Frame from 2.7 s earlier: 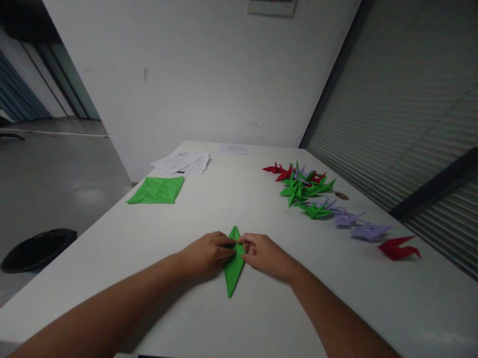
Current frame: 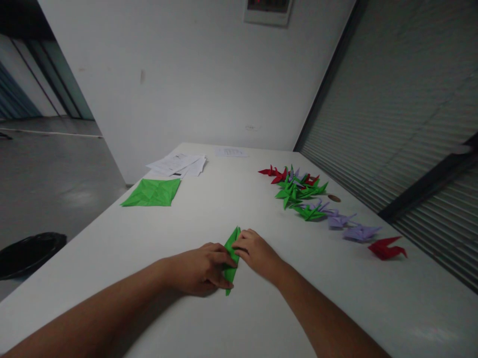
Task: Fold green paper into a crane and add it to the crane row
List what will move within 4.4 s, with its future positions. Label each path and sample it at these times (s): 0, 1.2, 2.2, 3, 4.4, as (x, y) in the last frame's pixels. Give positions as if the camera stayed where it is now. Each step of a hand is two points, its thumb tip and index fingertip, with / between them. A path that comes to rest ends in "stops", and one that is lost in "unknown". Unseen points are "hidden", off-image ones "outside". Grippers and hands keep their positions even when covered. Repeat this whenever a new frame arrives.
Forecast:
green origami paper crane: (232, 259) (232, 260) (233, 261) (232, 259) (227, 247)
left hand: (220, 288)/(232, 292) (223, 266)/(235, 269) (217, 289)/(230, 280) (215, 286)/(229, 280) (225, 242)/(214, 237)
right hand: (235, 251)/(230, 253) (236, 251)/(229, 247) (236, 253)/(228, 252) (237, 255)/(235, 246) (228, 243)/(237, 238)

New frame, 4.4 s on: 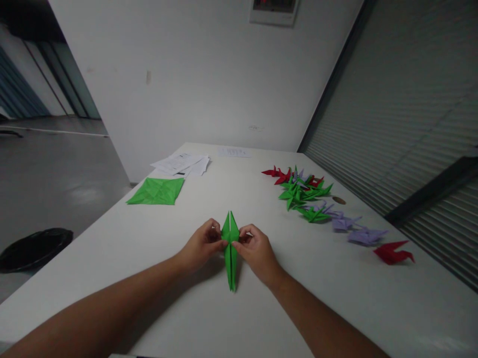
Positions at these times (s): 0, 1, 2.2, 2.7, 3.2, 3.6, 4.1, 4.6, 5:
green origami paper crane: (231, 247) (231, 245) (230, 247) (230, 246) (230, 239) (227, 239) (226, 240) (228, 234) (232, 230)
left hand: (229, 242)/(218, 236) (227, 250)/(230, 240) (230, 245)/(219, 244) (229, 244)/(220, 243) (228, 241)/(232, 243) (228, 240)/(228, 239) (228, 241)/(223, 240) (227, 239)/(229, 241) (229, 248)/(228, 234)
right hand: (232, 242)/(241, 238) (237, 246)/(233, 239) (233, 245)/(240, 244) (232, 248)/(243, 237) (232, 251)/(229, 241) (236, 247)/(230, 243) (235, 247)/(226, 242) (235, 246)/(229, 245) (235, 242)/(237, 245)

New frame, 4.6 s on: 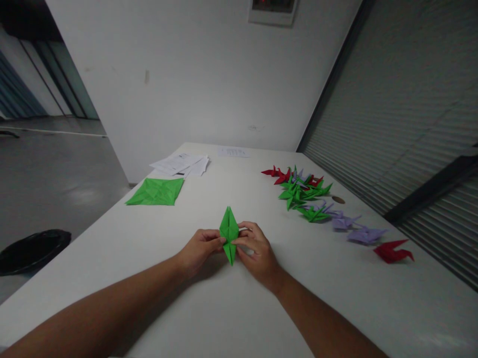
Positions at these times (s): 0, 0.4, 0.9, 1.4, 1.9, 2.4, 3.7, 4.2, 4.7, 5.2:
green origami paper crane: (229, 235) (233, 230) (230, 234) (230, 234) (229, 233) (231, 235) (230, 249) (230, 250) (232, 242) (230, 237)
left hand: (229, 240)/(230, 241) (231, 248)/(229, 235) (232, 251)/(230, 241) (232, 249)/(230, 241) (231, 244)/(228, 237) (232, 244)/(232, 237) (227, 246)/(226, 242) (227, 247)/(224, 248) (233, 257)/(234, 249) (233, 249)/(233, 251)
right hand: (236, 247)/(230, 246) (236, 243)/(238, 245) (233, 246)/(239, 236) (232, 247)/(238, 239) (236, 245)/(237, 241) (231, 252)/(235, 243) (233, 250)/(231, 252) (236, 251)/(232, 252) (236, 252)/(239, 252) (233, 248)/(237, 234)

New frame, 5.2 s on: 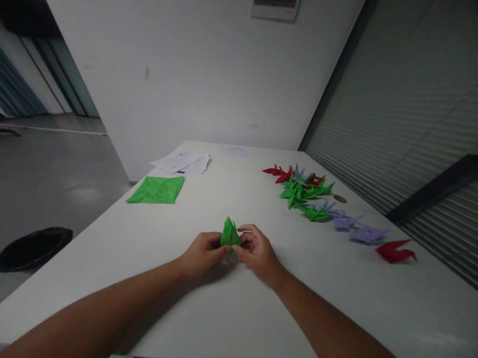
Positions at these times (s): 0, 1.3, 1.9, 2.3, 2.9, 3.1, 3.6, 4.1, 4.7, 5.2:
green origami paper crane: (230, 236) (230, 241) (230, 239) (230, 237) (231, 235) (231, 235) (232, 242) (232, 245) (232, 248) (232, 249)
left hand: (233, 248)/(233, 250) (229, 242)/(225, 243) (229, 244)/(221, 237) (229, 246)/(227, 235) (226, 245)/(228, 240) (224, 244)/(228, 243) (221, 245)/(226, 243) (224, 245)/(225, 247) (228, 251)/(229, 251) (228, 252)/(229, 252)
right hand: (232, 247)/(237, 233) (237, 243)/(237, 245) (234, 246)/(236, 237) (234, 247)/(233, 231) (236, 246)/(232, 238) (237, 246)/(232, 236) (238, 245)/(232, 243) (237, 246)/(232, 245) (237, 251)/(239, 257) (235, 253)/(237, 258)

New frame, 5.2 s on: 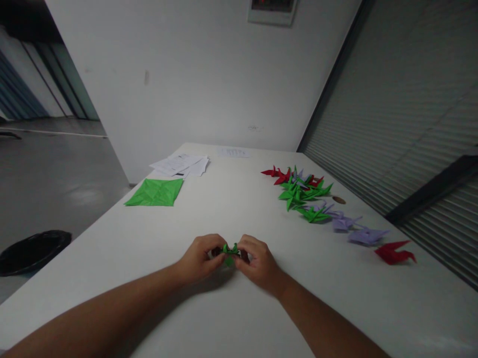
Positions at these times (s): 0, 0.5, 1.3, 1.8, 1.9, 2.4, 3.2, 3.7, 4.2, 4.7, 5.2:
left hand: (226, 255)/(228, 255) (226, 254)/(227, 255) (225, 250)/(224, 254) (227, 247)/(226, 247) (227, 246)/(227, 246) (225, 245)/(227, 242) (223, 244)/(225, 239) (225, 243)/(227, 242) (225, 242)/(227, 242) (226, 246)/(228, 241) (225, 244)/(227, 232)
right hand: (233, 256)/(236, 261) (234, 256)/(236, 261) (235, 255)/(235, 253) (238, 249)/(237, 252) (240, 248)/(239, 251) (242, 246)/(240, 248) (244, 245)/(241, 248) (242, 245)/(241, 250) (239, 246)/(239, 247) (239, 247)/(237, 243) (240, 250)/(235, 236)

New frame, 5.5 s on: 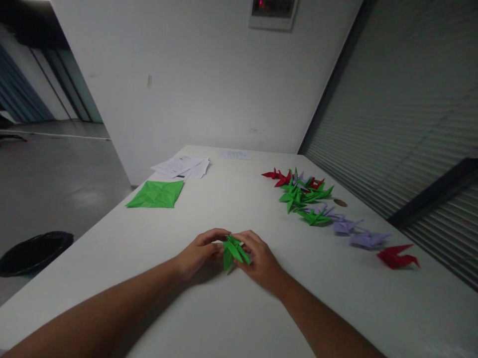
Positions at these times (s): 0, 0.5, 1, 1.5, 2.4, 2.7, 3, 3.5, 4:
left hand: (225, 247)/(229, 236) (230, 256)/(232, 241) (229, 253)/(230, 237) (231, 254)/(229, 239) (220, 243)/(217, 240) (220, 241)/(214, 240) (218, 242)/(214, 242) (218, 246)/(220, 246) (225, 260)/(227, 262)
right hand: (235, 257)/(229, 239) (230, 266)/(230, 235) (243, 248)/(239, 227) (240, 245)/(243, 244) (243, 244)/(249, 244) (245, 246)/(251, 245) (245, 245)/(250, 246) (245, 247)/(245, 239) (243, 249)/(242, 245)

